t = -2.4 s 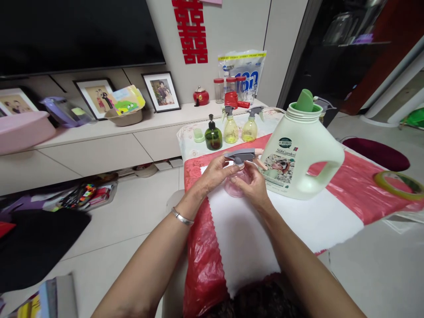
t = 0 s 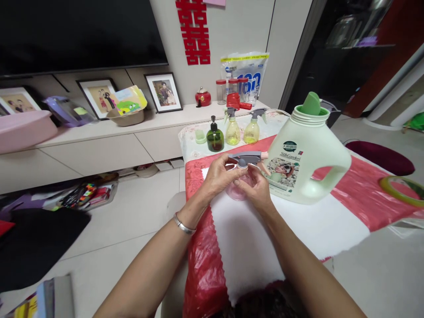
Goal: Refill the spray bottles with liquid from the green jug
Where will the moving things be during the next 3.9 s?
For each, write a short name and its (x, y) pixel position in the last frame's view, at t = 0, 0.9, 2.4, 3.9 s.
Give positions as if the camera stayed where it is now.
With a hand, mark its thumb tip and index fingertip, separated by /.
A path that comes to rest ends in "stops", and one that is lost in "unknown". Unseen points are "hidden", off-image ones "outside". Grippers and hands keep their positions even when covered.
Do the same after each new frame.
pink spray bottle: (239, 184) (239, 185) (252, 210) (250, 200)
left hand: (250, 170)/(243, 161) (250, 169)/(248, 162) (264, 228)/(254, 202) (215, 192)/(259, 190)
right hand: (234, 180)/(240, 166) (233, 184)/(239, 164) (264, 169)/(249, 169) (262, 229)/(258, 161)

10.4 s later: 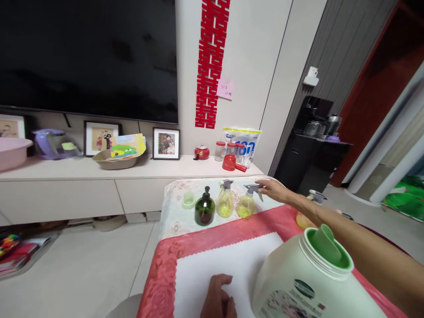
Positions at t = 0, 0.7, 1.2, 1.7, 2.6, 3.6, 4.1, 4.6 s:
yellow translucent spray bottle: (246, 206) (262, 178) outside outside outside stops
grey trigger spray head: (252, 188) (305, 151) outside (248, 314) (245, 302) (245, 306) stops
right hand: (255, 190)/(255, 186) (312, 154)/(307, 150) outside/(263, 317) outside/(253, 305) outside/(243, 286) outside/(246, 257) outside/(249, 254) outside/(246, 256)

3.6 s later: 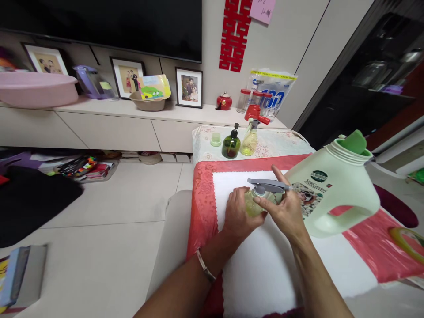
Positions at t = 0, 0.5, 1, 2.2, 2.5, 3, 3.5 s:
grey trigger spray head: (268, 185) (268, 186) (268, 186) (273, 183) (290, 173) (264, 141) (234, 177)
right hand: (254, 195)/(270, 165) (252, 195)/(273, 164) (254, 194)/(271, 164) (259, 191)/(268, 167) (271, 182)/(275, 167) (252, 153)/(247, 140) (228, 183)/(230, 179)

